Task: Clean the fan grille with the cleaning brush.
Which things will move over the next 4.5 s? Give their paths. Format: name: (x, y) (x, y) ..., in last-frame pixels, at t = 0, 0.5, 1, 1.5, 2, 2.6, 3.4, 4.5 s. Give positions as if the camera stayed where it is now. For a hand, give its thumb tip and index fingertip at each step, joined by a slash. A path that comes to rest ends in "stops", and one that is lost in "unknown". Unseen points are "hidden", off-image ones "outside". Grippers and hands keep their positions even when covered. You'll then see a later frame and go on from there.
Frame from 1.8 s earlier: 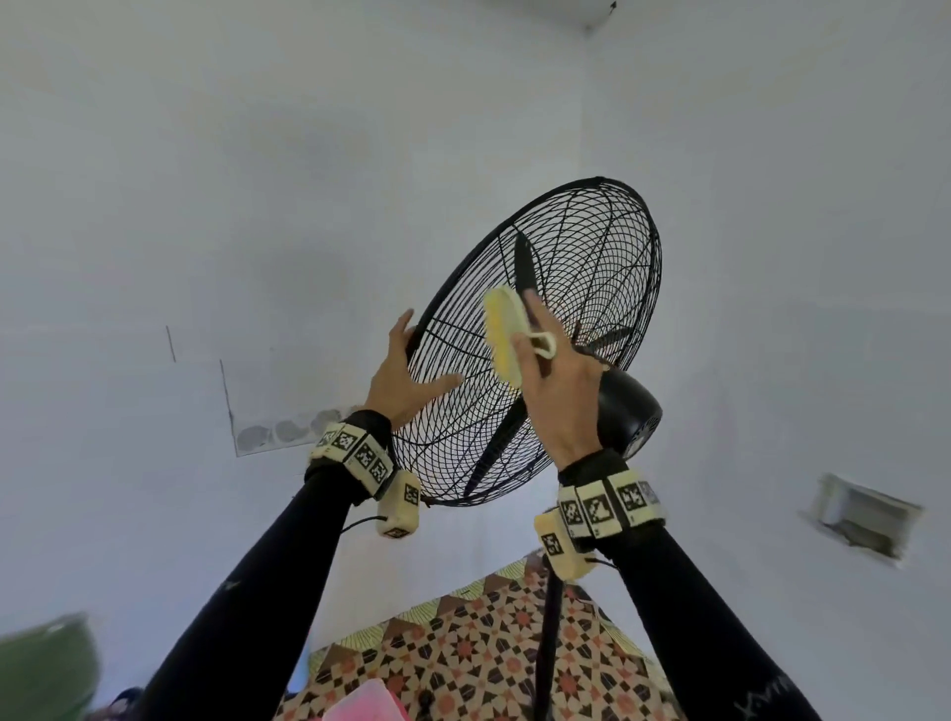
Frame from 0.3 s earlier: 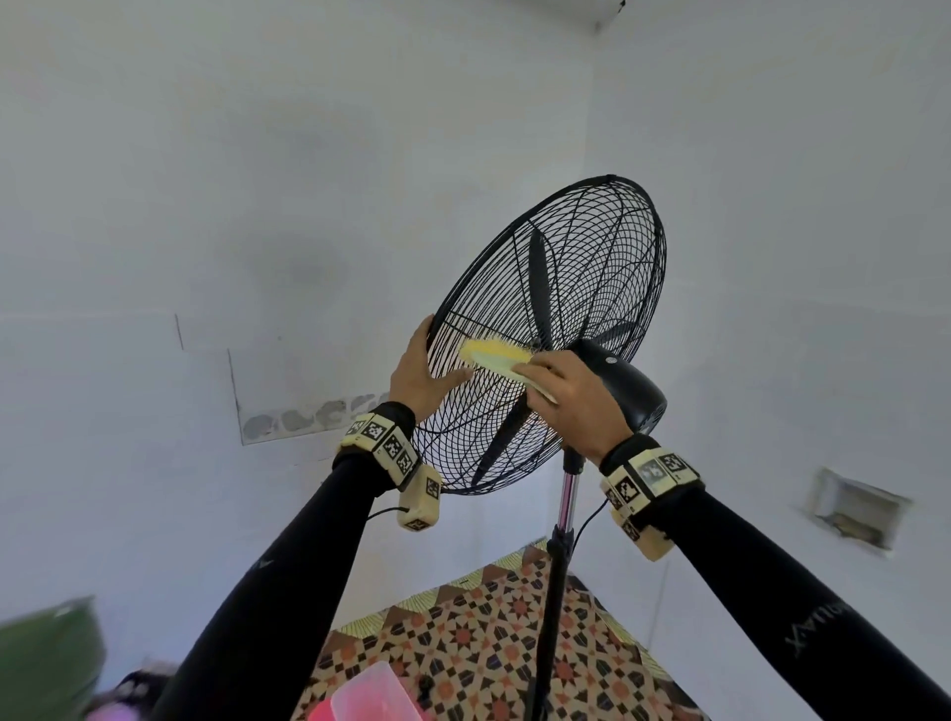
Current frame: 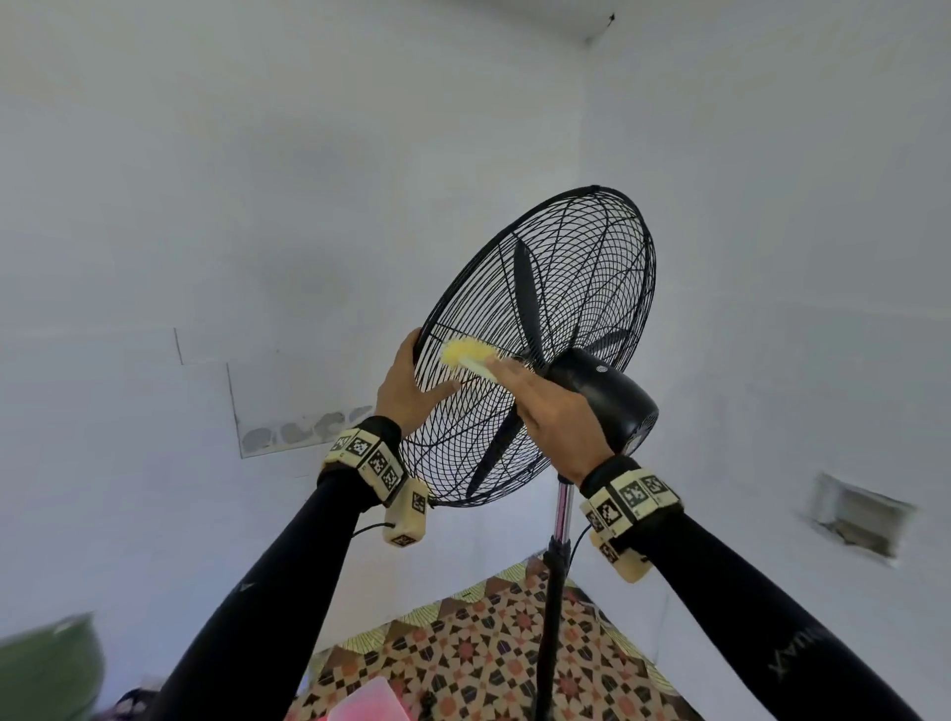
yellow cleaning brush: (471, 357) (484, 360) (504, 368) (554, 376) (556, 388) (535, 386) (545, 384) (525, 357)
left hand: (459, 382)/(419, 331) (458, 382)/(419, 332) (458, 382)/(419, 331) (459, 382)/(420, 331) (459, 383)/(418, 331) (456, 382)/(416, 332) (460, 384)/(420, 332) (411, 365)/(418, 338)
right hand: (521, 400)/(498, 359) (527, 401)/(504, 365) (544, 404)/(520, 371) (564, 393)/(571, 378) (578, 401)/(605, 389) (572, 397)/(568, 399) (580, 388)/(574, 389) (549, 357)/(563, 351)

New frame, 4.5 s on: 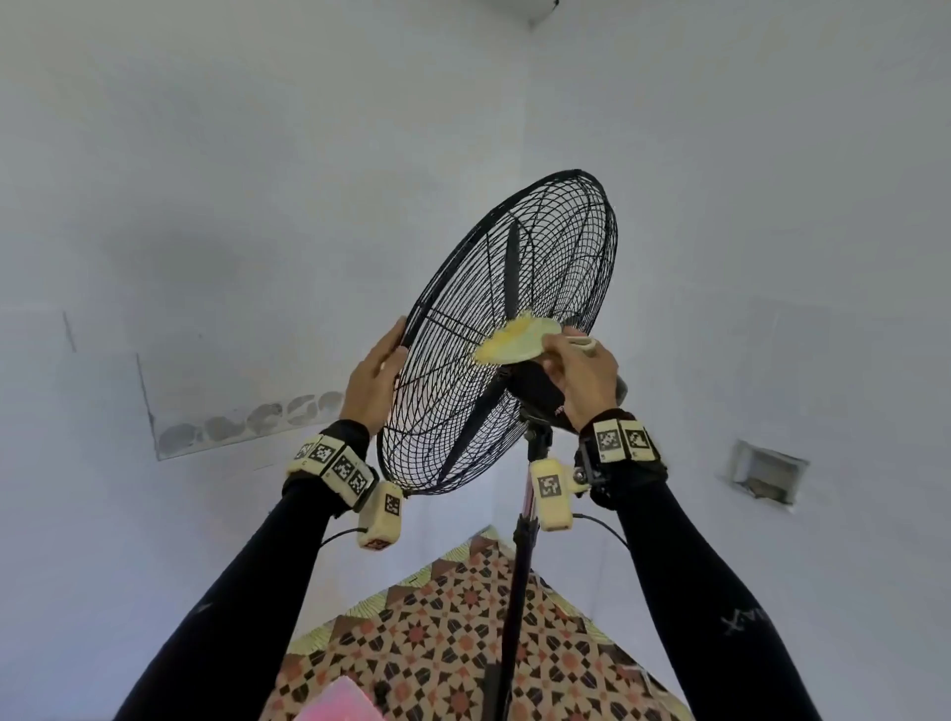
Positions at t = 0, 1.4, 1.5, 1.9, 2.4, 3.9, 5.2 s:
yellow cleaning brush: (520, 340) (428, 362) (416, 393) (437, 360) (440, 363) (474, 360) (537, 357)
left hand: (401, 350)/(405, 321) (348, 344)/(394, 354) (352, 343)/(395, 353) (383, 359)/(394, 355) (369, 347)/(402, 357) (412, 357)/(399, 345) (452, 348)/(395, 342)
right hand: (546, 341)/(557, 334) (460, 410)/(414, 369) (460, 440)/(403, 405) (476, 401)/(430, 372) (479, 399)/(437, 374) (498, 394)/(492, 363) (539, 365)/(548, 375)

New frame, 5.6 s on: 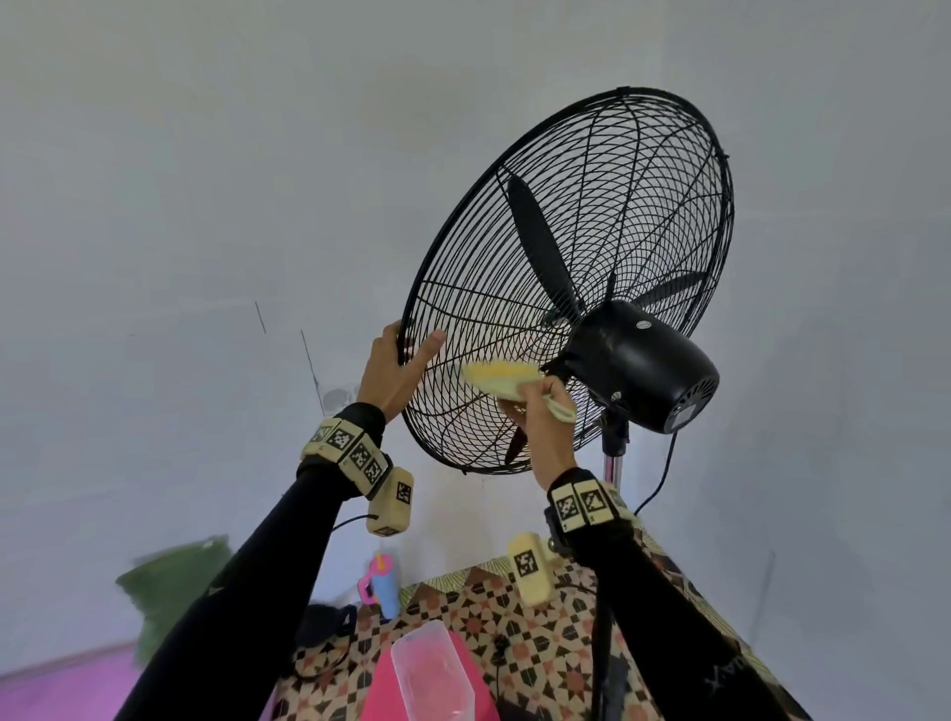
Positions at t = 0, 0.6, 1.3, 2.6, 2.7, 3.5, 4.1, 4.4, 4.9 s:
yellow cleaning brush: (505, 381) (509, 340) (506, 390) (528, 349) (517, 383) (538, 361) (535, 379) (537, 373) (551, 364)
left hand: (439, 330)/(414, 324) (445, 337)/(414, 323) (453, 342)/(413, 313) (453, 343)/(413, 313) stops
right hand: (515, 391)/(525, 398) (526, 350)/(528, 356) (524, 381)/(525, 393) (551, 346)/(549, 359) (539, 369)/(540, 382) (558, 367)/(556, 377) (557, 381)/(563, 392) (555, 377)/(561, 386) (584, 360)/(595, 334)

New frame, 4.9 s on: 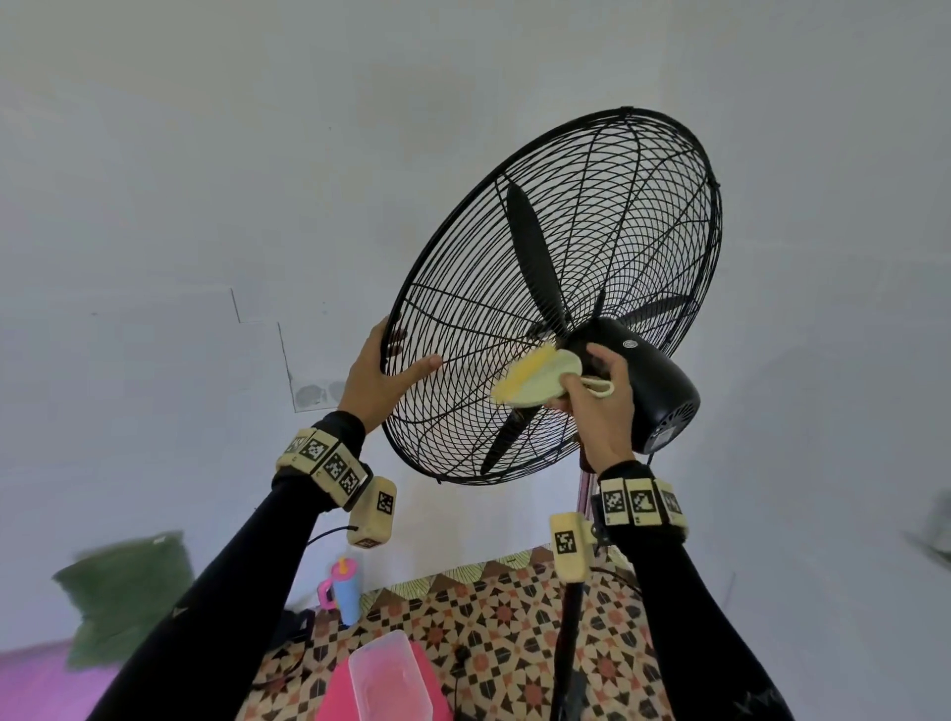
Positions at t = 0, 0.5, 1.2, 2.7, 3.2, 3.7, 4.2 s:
right hand: (571, 376)/(584, 350) (560, 399)/(563, 412) (578, 388)/(589, 368) (532, 406)/(545, 402) (554, 384)/(573, 369) (559, 354)/(548, 381) (569, 399)/(564, 401)

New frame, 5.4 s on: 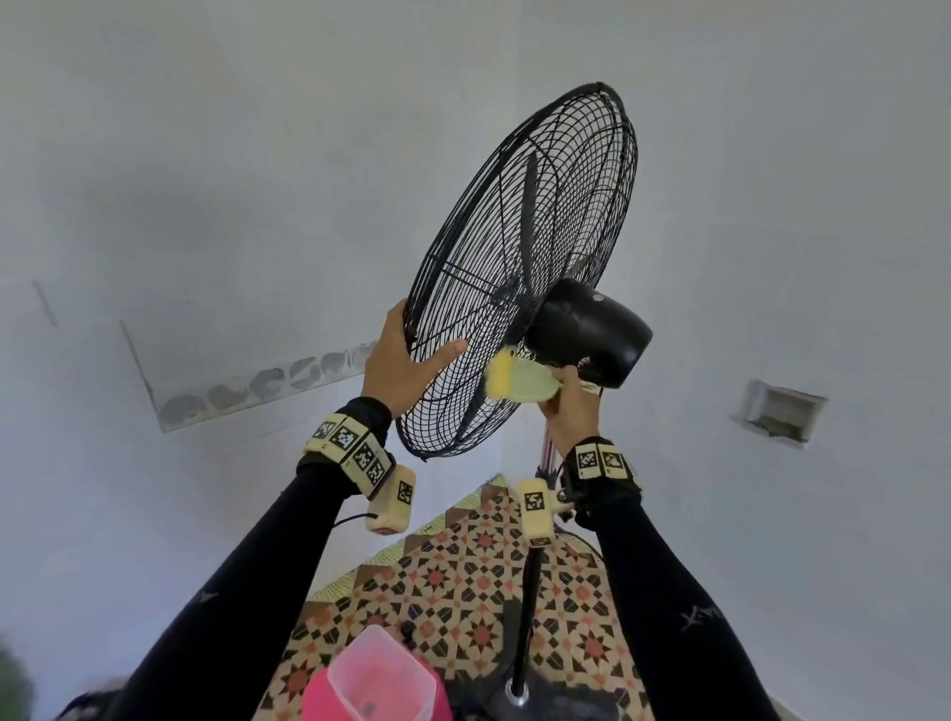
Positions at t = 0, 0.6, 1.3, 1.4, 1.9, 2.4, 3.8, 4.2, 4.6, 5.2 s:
yellow cleaning brush: (522, 379) (506, 383) (480, 406) (473, 403) (406, 418) (418, 423) (427, 452) (418, 480) (429, 454) (428, 425)
left hand: (463, 340)/(416, 301) (419, 348)/(411, 320) (420, 351)/(411, 324) (420, 351)/(411, 325) (414, 359)/(407, 329) (418, 358)/(407, 334) (417, 366)/(406, 346) stops
right hand: (556, 373)/(551, 371) (540, 391)/(538, 386) (514, 421)/(519, 402) (498, 420)/(517, 399) (394, 438)/(390, 441) (409, 441)/(405, 450) (438, 470)/(460, 436) (418, 502)/(439, 493) (417, 460)/(410, 457) (432, 451)/(422, 436)

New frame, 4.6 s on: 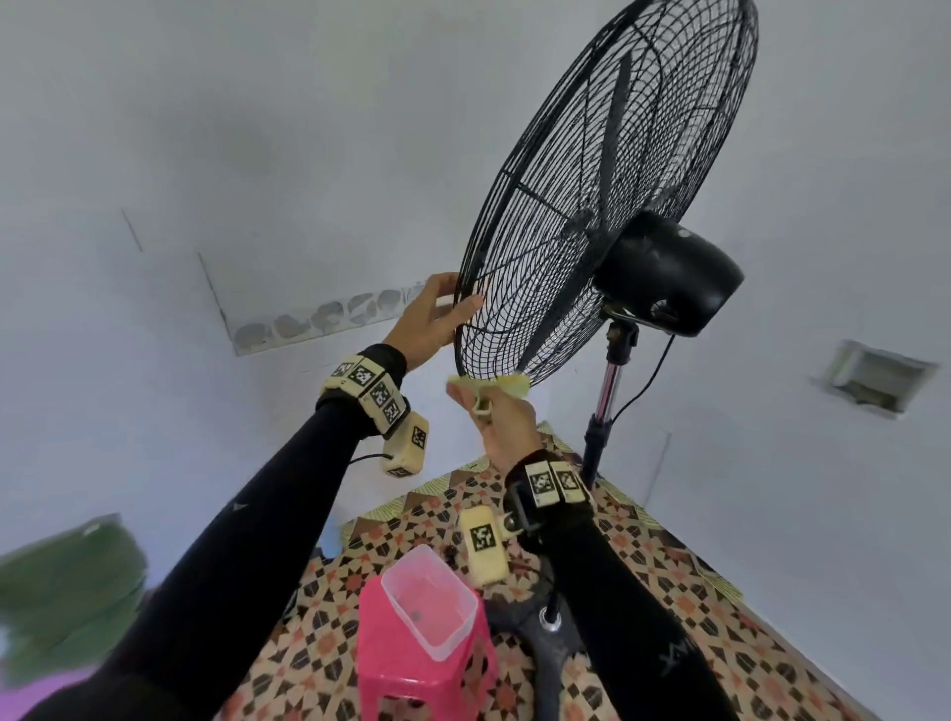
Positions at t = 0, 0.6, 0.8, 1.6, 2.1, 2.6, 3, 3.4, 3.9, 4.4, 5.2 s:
yellow cleaning brush: (487, 389) (489, 359) (487, 395) (517, 370) (524, 363) (547, 376) (571, 344) (574, 325) (546, 366) (548, 362) (571, 335)
left hand: (476, 297)/(464, 282) (479, 299)/(463, 282) (476, 297)/(462, 282) (490, 298)/(462, 289) (528, 291)/(467, 292) (520, 296)/(470, 294) (520, 308)/(463, 299) (519, 309)/(465, 297) (515, 309)/(465, 297) (515, 311)/(464, 298) (522, 324)/(465, 303)
right hand: (475, 395)/(467, 392) (492, 386)/(482, 371) (491, 420)/(483, 407) (536, 386)/(526, 386) (543, 383)/(533, 382) (550, 384)/(543, 375) (575, 360)/(577, 340) (574, 328)/(581, 343) (547, 352)/(553, 341) (546, 339)/(553, 349) (575, 314)/(575, 326)

